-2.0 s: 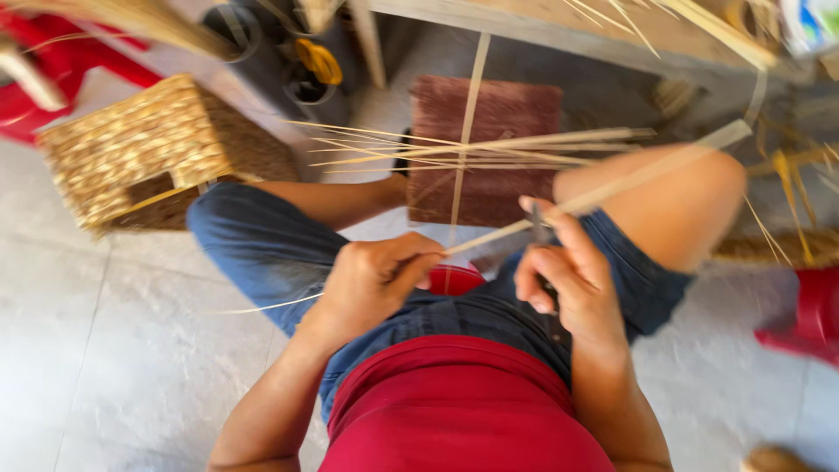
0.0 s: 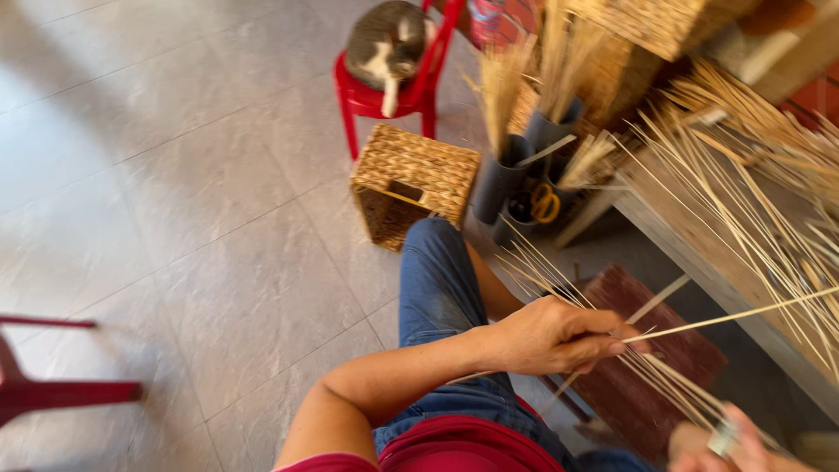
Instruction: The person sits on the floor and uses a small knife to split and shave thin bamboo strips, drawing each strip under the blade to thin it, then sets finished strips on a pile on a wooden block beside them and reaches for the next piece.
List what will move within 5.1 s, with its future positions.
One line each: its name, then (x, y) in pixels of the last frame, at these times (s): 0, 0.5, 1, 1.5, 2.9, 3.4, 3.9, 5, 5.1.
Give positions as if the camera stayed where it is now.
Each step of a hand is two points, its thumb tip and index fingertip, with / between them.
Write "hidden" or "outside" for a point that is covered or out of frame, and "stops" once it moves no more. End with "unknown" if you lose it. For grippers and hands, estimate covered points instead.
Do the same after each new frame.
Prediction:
small black-handled knife: (722, 441) (626, 434) outside outside outside outside (619, 468) (591, 470) (582, 471)
long thin bamboo strip: (669, 332) (683, 423) (703, 456) outside (688, 449) (678, 442) (690, 449) (640, 379) (634, 368)
left hand: (622, 351)/(646, 345) (586, 410)/(604, 411) (555, 414)/(566, 423) (504, 400)/(517, 408) (591, 422)/(609, 416) (601, 421)/(617, 415) (619, 423)/(630, 416) (611, 384)/(620, 394) (613, 371)/(622, 382)
right hand: (693, 450)/(711, 397) (628, 435)/(631, 395) outside/(701, 439) outside outside/(727, 457) outside/(611, 438) outside/(638, 433) outside/(586, 442) outside/(571, 444)

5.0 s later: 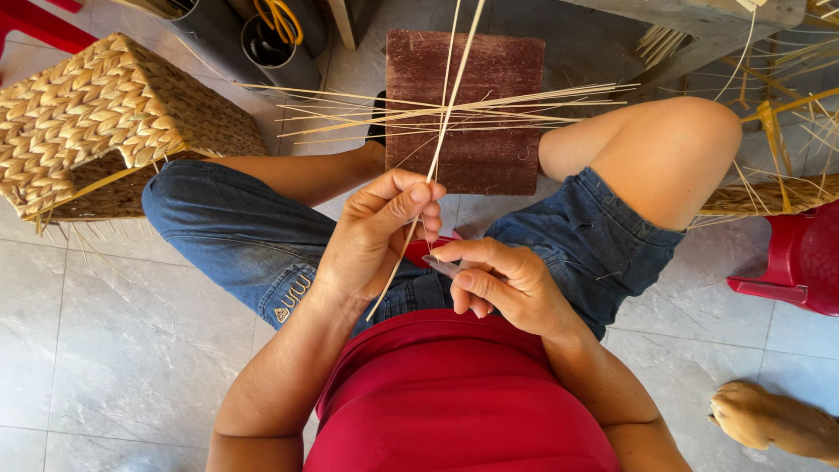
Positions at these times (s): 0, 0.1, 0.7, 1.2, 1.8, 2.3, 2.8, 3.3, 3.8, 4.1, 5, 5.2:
small black-handled knife: (459, 274) (454, 281) (555, 251) (571, 236) (693, 226) (527, 241) (561, 226) (654, 224) (725, 227) (603, 229) (535, 244) (540, 242)
long thin bamboo strip: (437, 157) (424, 152) (499, 171) (537, 197) (501, 223) (485, 188) (525, 187) (481, 218) (363, 197) (272, 144) (474, 192) (471, 197)
left hand: (415, 189)/(432, 189) (407, 175)/(425, 176) (449, 204)/(453, 202) (411, 248)/(414, 242) (356, 263)/(359, 255) (397, 242)/(408, 239) (355, 266)/(367, 265) (313, 276)/(325, 274) (297, 257)/(308, 253) (282, 180)/(291, 171) (418, 248)/(424, 234) (410, 228)/(414, 207)
right hand: (460, 277)/(440, 256) (454, 285)/(431, 268) (557, 225)/(553, 168) (568, 211)/(557, 174) (721, 200)/(727, 162) (533, 242)/(521, 191) (556, 207)/(550, 167) (664, 191)/(663, 152) (757, 192)/(774, 153) (612, 197)/(596, 166) (526, 219)/(516, 175) (532, 217)/(522, 171)

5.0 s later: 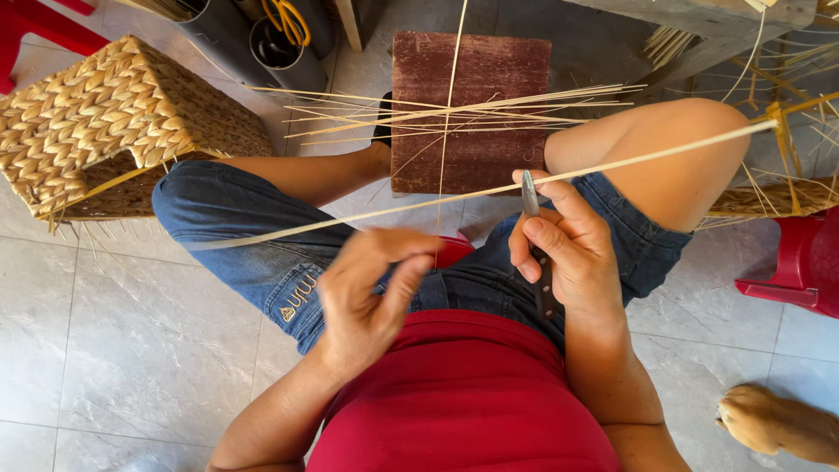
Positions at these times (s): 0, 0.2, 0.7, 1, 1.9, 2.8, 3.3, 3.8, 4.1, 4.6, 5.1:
small black-handled knife: (539, 245) (543, 243) (493, 261) (525, 253) (523, 269) (584, 238) (673, 220) (497, 255) (548, 241) (542, 238) (511, 253)
long thin bamboo strip: (478, 193) (475, 198) (486, 212) (495, 212) (490, 210) (493, 229) (440, 221) (462, 223) (453, 233) (432, 261) (457, 226)
left hand: (422, 248)/(428, 234) (413, 229)/(417, 207) (438, 249)/(445, 244) (428, 256)/(434, 253) (429, 252)/(442, 252) (404, 272)/(421, 280) (378, 268)/(392, 277) (417, 254)/(432, 264) (402, 262)/(417, 274) (411, 268)/(425, 253) (456, 237)/(470, 220)
right hand: (530, 221)/(520, 176) (536, 218)/(527, 172) (481, 246)/(460, 215) (516, 227)/(495, 199) (520, 250)/(504, 200) (582, 210)/(564, 176) (695, 186)/(693, 143) (485, 241)/(466, 205) (540, 213)/(522, 183) (535, 222)/(516, 191) (508, 241)/(497, 190)

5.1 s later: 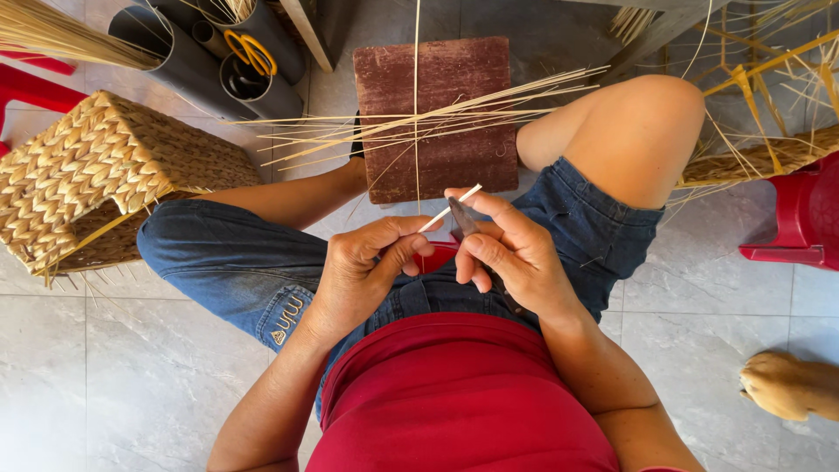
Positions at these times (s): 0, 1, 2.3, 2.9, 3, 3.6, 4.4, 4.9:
small black-handled knife: (477, 249) (479, 268) (490, 260) (458, 284) (457, 284) (474, 277) (525, 248) (637, 233)
long thin bamboo strip: (422, 229) (434, 220) (429, 239) (446, 243) (444, 246) (430, 262) (410, 283) (380, 242)
left hand: (422, 240)/(434, 222) (433, 230)/(426, 215) (402, 260)/(414, 246) (409, 275)/(416, 265) (408, 279)/(413, 271) (396, 292)/(397, 288) (363, 315)/(365, 310) (342, 279)/(354, 277)
right hand: (472, 238)/(456, 190) (474, 249)/(456, 200) (475, 238)/(453, 207) (446, 267)/(427, 251) (447, 268)/(427, 252) (460, 255)/(439, 246) (526, 218)/(504, 202) (684, 159)/(672, 108)

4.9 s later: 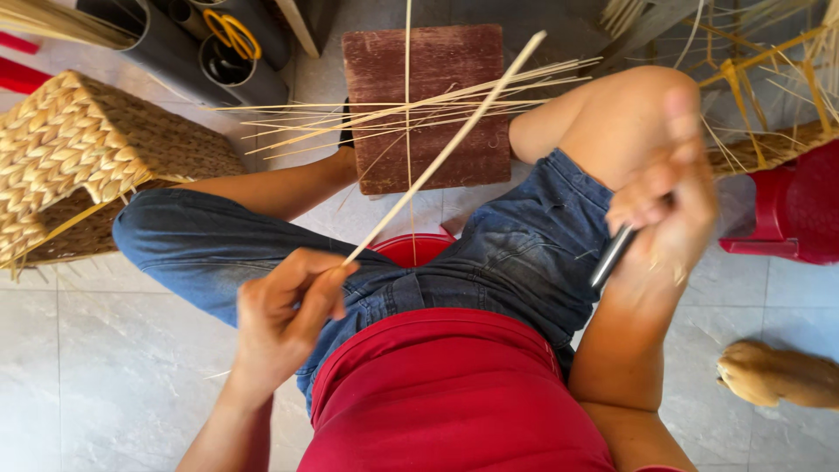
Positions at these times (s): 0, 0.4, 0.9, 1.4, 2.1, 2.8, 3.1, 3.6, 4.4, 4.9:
small black-handled knife: (634, 226) (453, 265) (475, 269) (475, 267) (493, 255) (467, 263) (474, 266) (483, 256) (530, 214) (617, 60)
long thin bamboo strip: (374, 233) (463, 217) (444, 241) (435, 244) (415, 266) (423, 250) (425, 257) (418, 264) (409, 236) (438, 130)
left hand: (335, 272)/(347, 269) (418, 247)/(421, 244) (414, 265)/(419, 258) (396, 275)/(399, 271) (378, 292)/(382, 289) (428, 255)/(432, 245) (419, 264)/(422, 260) (416, 269)/(416, 266) (402, 244)/(413, 241) (376, 185)/(381, 181)
right hand: (684, 150)/(672, 98) (450, 257)/(424, 218) (462, 245)/(440, 235) (460, 244)/(435, 232) (488, 222)/(463, 216) (460, 248)/(439, 230) (463, 246)/(442, 238) (480, 228)/(460, 223) (518, 179)/(496, 152) outside

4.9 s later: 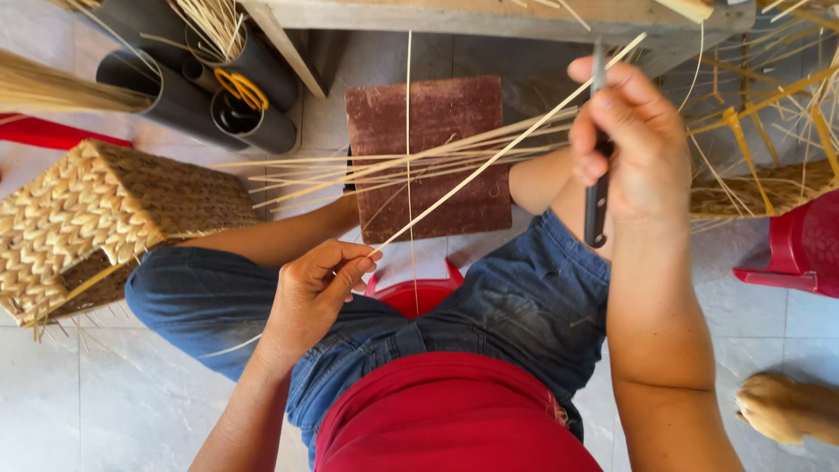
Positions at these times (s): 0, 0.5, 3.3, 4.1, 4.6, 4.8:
small black-handled knife: (599, 147) (739, 42) hidden hidden (585, 19) (519, 85)
long thin bamboo strip: (426, 212) (514, 31) hidden hidden hidden hidden
long thin bamboo strip: hidden hidden hidden (412, 139) (410, 108) (400, 104)
left hand: (368, 261)/(374, 254) (285, 125)/(285, 118) (418, 132)/(414, 132) (419, 127)/(416, 126) (398, 117)/(399, 110) (387, 120)/(391, 115)
right hand: (611, 91)/(590, 72) outside unknown

